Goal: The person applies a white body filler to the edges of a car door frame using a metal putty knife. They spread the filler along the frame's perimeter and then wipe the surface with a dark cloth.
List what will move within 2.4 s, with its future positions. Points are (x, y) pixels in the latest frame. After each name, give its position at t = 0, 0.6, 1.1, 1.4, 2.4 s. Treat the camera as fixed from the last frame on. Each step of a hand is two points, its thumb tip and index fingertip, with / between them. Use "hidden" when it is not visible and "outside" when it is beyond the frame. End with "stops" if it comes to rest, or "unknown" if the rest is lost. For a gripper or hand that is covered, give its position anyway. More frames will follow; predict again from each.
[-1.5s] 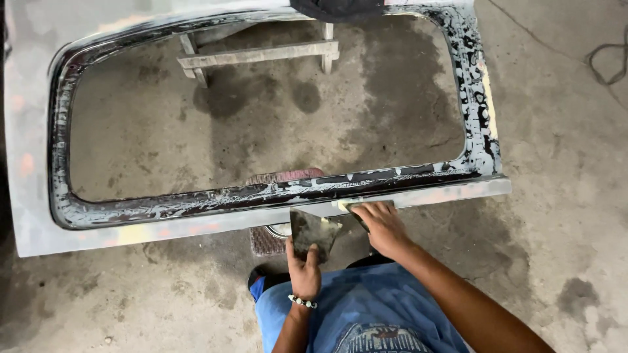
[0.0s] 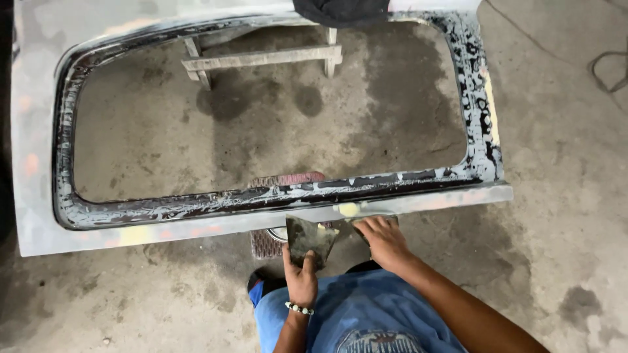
metal putty knife: (373, 223) (376, 207) (368, 211) (362, 207) (361, 219)
left hand: (311, 251)/(297, 237) (314, 252)/(301, 238) (310, 252)/(295, 237) (306, 252)/(291, 237) (298, 252)/(283, 237)
right hand: (377, 239)/(356, 222) (378, 225)/(360, 207) (370, 228)/(353, 213) (362, 224)/(345, 207) (362, 235)/(345, 217)

